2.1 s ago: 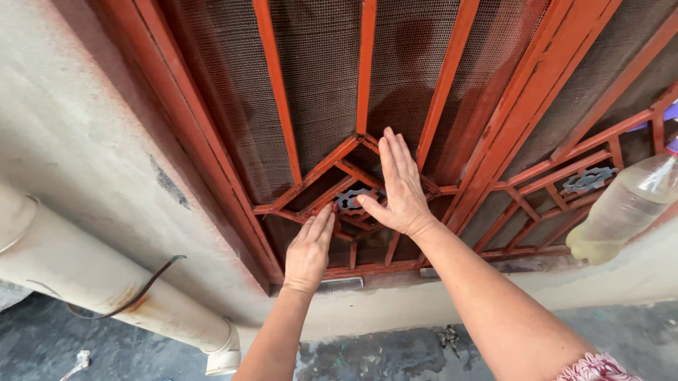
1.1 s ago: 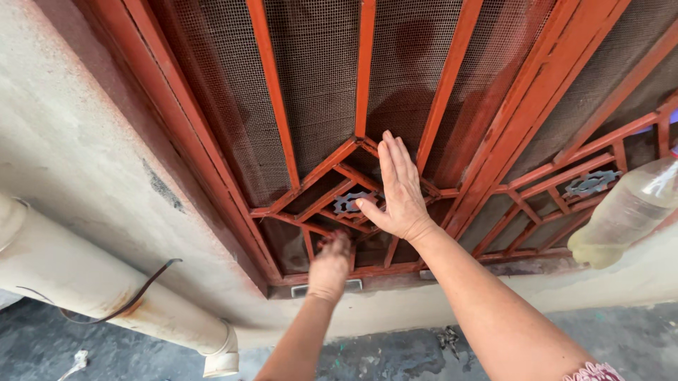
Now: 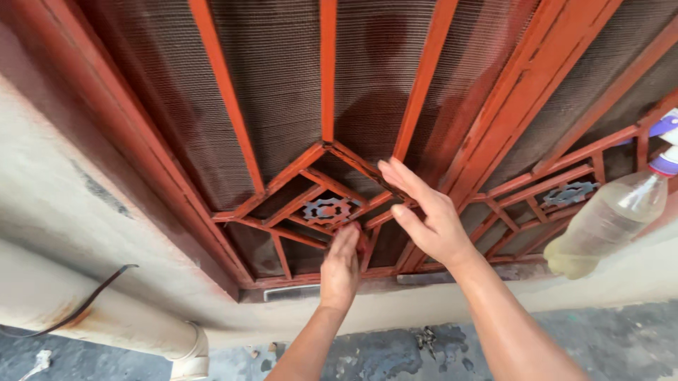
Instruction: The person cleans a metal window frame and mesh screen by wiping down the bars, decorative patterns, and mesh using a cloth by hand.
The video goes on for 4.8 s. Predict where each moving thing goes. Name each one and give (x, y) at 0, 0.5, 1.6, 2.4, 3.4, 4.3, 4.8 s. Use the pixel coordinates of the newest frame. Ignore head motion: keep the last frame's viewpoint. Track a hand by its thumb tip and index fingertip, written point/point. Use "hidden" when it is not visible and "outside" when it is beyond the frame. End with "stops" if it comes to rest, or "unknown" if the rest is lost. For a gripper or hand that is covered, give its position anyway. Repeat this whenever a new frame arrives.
red patterned cloth: (358, 239) (403, 219) (361, 253) (370, 249) (331, 265) (329, 275) (275, 258)
left hand: (351, 251)/(356, 231) (394, 229)/(396, 209) (358, 260)/(355, 247) (377, 249)/(366, 244) (334, 268)/(320, 260) (332, 276)/(323, 269) (282, 256)/(262, 246)
right hand: (394, 207)/(395, 158) (435, 207)/(429, 181) (430, 215)/(422, 198) (424, 221)/(413, 210) (363, 278)/(361, 248) (357, 286)/(354, 258) (352, 290)/(349, 260)

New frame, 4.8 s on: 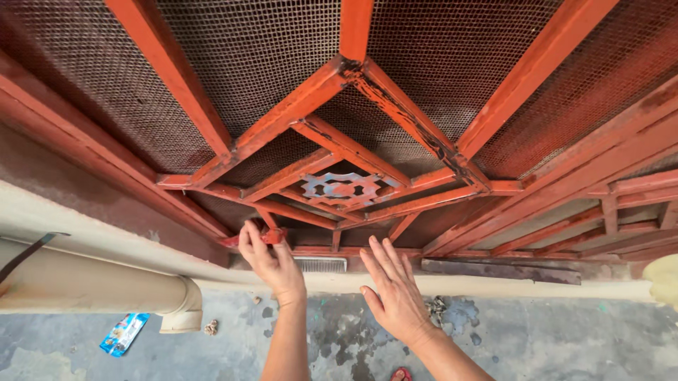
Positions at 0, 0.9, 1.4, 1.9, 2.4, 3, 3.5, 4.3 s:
red patterned cloth: (265, 237) (282, 240) (280, 246) (259, 260) outside (456, 305) outside hidden
left hand: (275, 234)/(247, 220) (289, 239)/(274, 233) (283, 248)/(273, 235) (261, 268)/(260, 251) (288, 270)/(320, 250) (381, 292)/(394, 266) unknown
right hand: (363, 289)/(364, 250) (352, 293)/(348, 257) (351, 298)/(345, 268) (360, 306)/(360, 274) (494, 277)/(461, 225) (514, 332)/(483, 292) outside unknown

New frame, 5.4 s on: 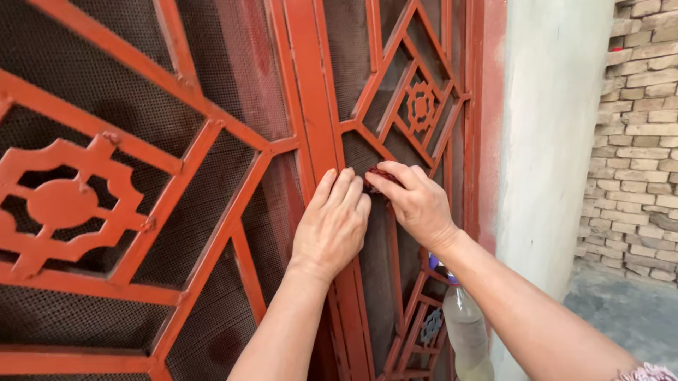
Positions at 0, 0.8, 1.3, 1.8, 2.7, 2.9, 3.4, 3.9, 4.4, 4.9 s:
red patterned cloth: (379, 180) (400, 183) (392, 191) (388, 201) (390, 229) (390, 237) (392, 257) (393, 275) (395, 290) (397, 314)
left hand: (359, 209)/(354, 195) (382, 209)/(369, 157) (369, 202)/(367, 159) (369, 202)/(366, 162) (373, 207)/(365, 165) stops
right hand: (390, 188)/(373, 174) (374, 221)/(378, 181) (376, 230)/(379, 191) (373, 247)/(381, 207) (363, 281)/(384, 232) (363, 289)/(384, 238) (368, 310)/(385, 259) (371, 325)/(387, 276) (376, 342)/(388, 294) (382, 366)/(391, 319)

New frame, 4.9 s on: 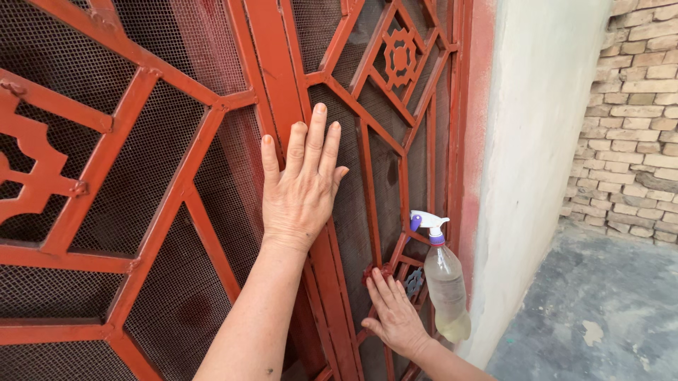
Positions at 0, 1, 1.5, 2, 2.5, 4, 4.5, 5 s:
red patterned cloth: (377, 274) (377, 251) (369, 256) (374, 251) (354, 157) (382, 177) (373, 156) (376, 138)
left hand: (344, 167)/(333, 123) (345, 168)/(331, 123) (345, 168)/(331, 123) (344, 169)/(330, 124) (343, 170)/(328, 126) (341, 169)/(326, 128) (329, 168)/(320, 139) (328, 167)/(321, 139)
right hand: (362, 323)/(371, 279) (379, 270)/(366, 244) (363, 254)/(381, 216) (366, 218)/(387, 203) (352, 138)/(354, 122) (396, 156)/(395, 142) (372, 141)/(373, 108) (371, 138)/(382, 115)

